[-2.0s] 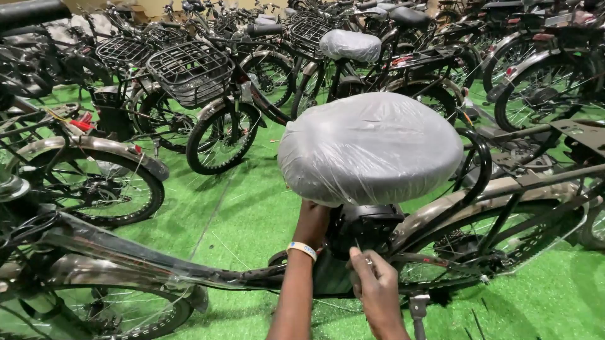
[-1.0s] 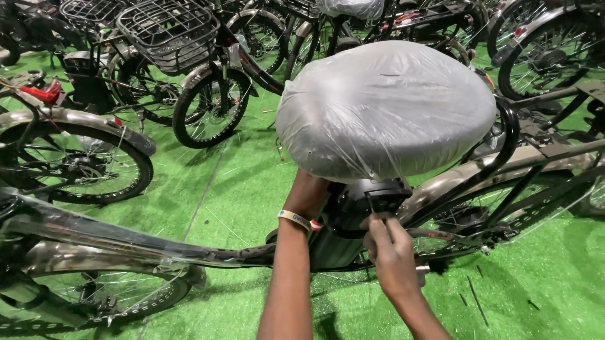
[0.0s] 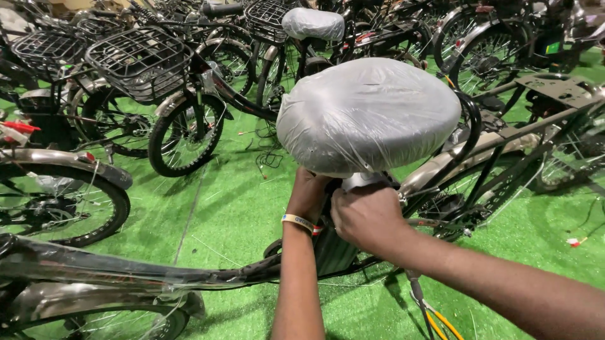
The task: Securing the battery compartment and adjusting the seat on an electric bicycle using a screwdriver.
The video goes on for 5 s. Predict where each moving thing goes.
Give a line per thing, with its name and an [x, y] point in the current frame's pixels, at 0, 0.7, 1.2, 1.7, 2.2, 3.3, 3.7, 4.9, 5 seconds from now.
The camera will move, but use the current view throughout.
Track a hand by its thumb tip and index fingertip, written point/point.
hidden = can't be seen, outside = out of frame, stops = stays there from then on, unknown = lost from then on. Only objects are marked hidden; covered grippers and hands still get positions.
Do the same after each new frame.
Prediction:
metal folding hex key multi-tool: [364, 200] [332, 221] [335, 229] [342, 220] [366, 209] [327, 219] [344, 232] [332, 230] [335, 236]
right hand: [334, 216]/[341, 198] [334, 195]/[326, 215] [353, 205]/[328, 220] [333, 211]/[336, 213] [329, 212]/[355, 229] [328, 196]/[318, 214] [334, 219]/[335, 235] [331, 202]/[329, 226] [337, 213]/[338, 240]

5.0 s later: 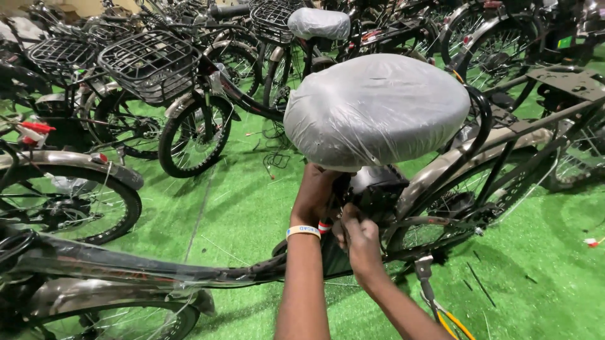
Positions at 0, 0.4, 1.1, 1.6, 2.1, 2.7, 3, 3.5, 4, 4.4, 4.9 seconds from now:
metal folding hex key multi-tool: [345, 227] [342, 225] [348, 210] [336, 216] [350, 219] [368, 201] [351, 212] [356, 209] [356, 211] [373, 199] [356, 199]
right hand: [346, 204]/[348, 230] [346, 217]/[336, 233] [337, 209]/[346, 208] [335, 198]/[325, 212] [340, 204]/[343, 212] [340, 203]/[347, 212] [340, 197]/[342, 218] [341, 201]/[348, 203] [341, 204]/[350, 206] [345, 208]/[355, 214] [345, 200]/[346, 206]

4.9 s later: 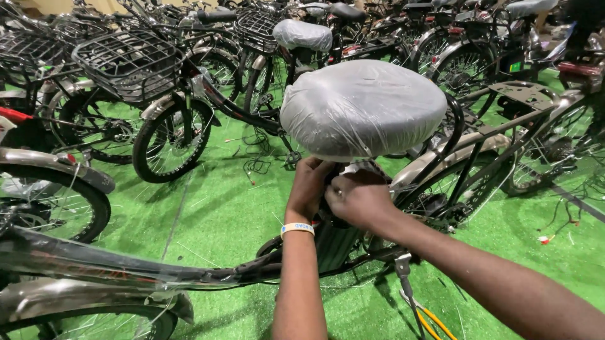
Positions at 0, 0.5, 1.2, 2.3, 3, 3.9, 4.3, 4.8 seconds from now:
metal folding hex key multi-tool: [343, 194] [337, 210] [410, 186] [353, 42] [350, 13] [316, 30] stops
bicycle saddle wrapped in grey plastic: [363, 110] [363, 110] [363, 110] [365, 92] [365, 56] [359, 81] [362, 66] [361, 60]
left hand: [339, 155]/[345, 154] [340, 160]/[343, 160] [338, 156]/[342, 169] [341, 196]/[338, 184] [400, 169]/[381, 170] [363, 66]/[367, 123] [364, 35]/[367, 88] [364, 23]/[373, 75]
right hand: [332, 195]/[333, 201] [341, 197]/[339, 209] [419, 175]/[401, 181] [337, 49]/[342, 44] [339, 18]/[342, 14] [333, 16]/[311, 56] [327, 15]/[318, 51] [324, 12]/[316, 52]

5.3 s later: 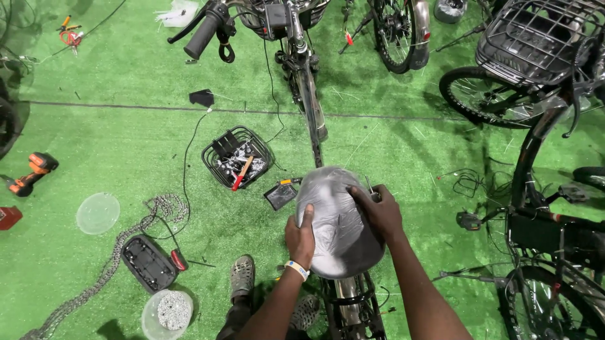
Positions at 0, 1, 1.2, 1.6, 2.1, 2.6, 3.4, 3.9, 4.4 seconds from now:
metal folding hex key multi-tool: [374, 194] [324, 272] [305, 253] [288, 241] [277, 212] [278, 224] [301, 208] [314, 225] [303, 207]
left hand: [313, 206]/[309, 218] [307, 213]/[316, 194] [304, 199]/[321, 171] [301, 203]/[325, 197] [329, 201]/[334, 203] [326, 212]/[336, 209] [326, 209]/[333, 207] stops
right hand: [350, 188]/[368, 194] [329, 256]/[331, 267] [312, 246]/[310, 249] [291, 247]/[282, 239] [292, 216]/[288, 211] [283, 225]/[278, 216] [300, 203]/[295, 208] [311, 215]/[306, 216] [310, 202]/[300, 203]

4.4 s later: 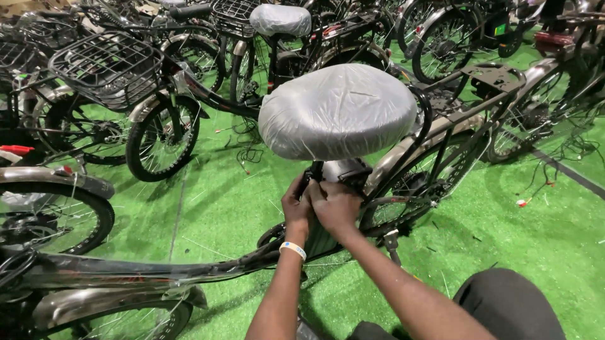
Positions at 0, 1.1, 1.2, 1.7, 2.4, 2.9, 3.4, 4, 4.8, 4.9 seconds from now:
metal folding hex key multi-tool: [323, 193] [338, 198] [342, 196] [320, 191] [316, 204] [319, 217] [341, 200] [317, 204] stops
right hand: [312, 180]/[318, 204] [317, 204]/[326, 212] [321, 205]/[329, 214] [317, 189]/[325, 203] [313, 191]/[311, 198] [310, 207]/[312, 221] [317, 211]/[326, 217] [315, 193]/[308, 208] [309, 201]/[313, 203] [308, 201]/[314, 202]

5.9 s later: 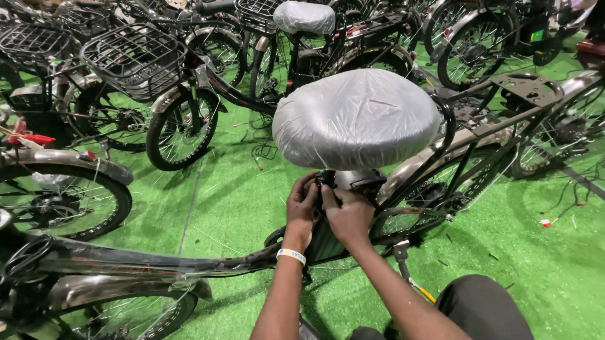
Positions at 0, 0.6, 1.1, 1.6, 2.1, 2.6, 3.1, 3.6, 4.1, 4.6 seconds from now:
metal folding hex key multi-tool: [337, 199] [325, 216] [335, 220] [338, 214] [336, 211] [332, 211] [326, 213] [329, 229] [335, 215] [338, 205]
left hand: [317, 182]/[318, 173] [315, 187]/[312, 179] [320, 189]/[315, 178] [323, 190]/[319, 183] [322, 188]/[320, 185] [323, 188]/[317, 179] [318, 191]/[313, 185] [315, 193]/[315, 183] stops
right hand: [323, 189]/[329, 214] [329, 203]/[326, 214] [325, 212]/[333, 218] [335, 213]/[342, 218] [331, 210]/[343, 221] [325, 214]/[331, 212] [328, 210]/[330, 206] [315, 226]/[326, 221] [322, 223]/[339, 221] [331, 217]/[345, 212]

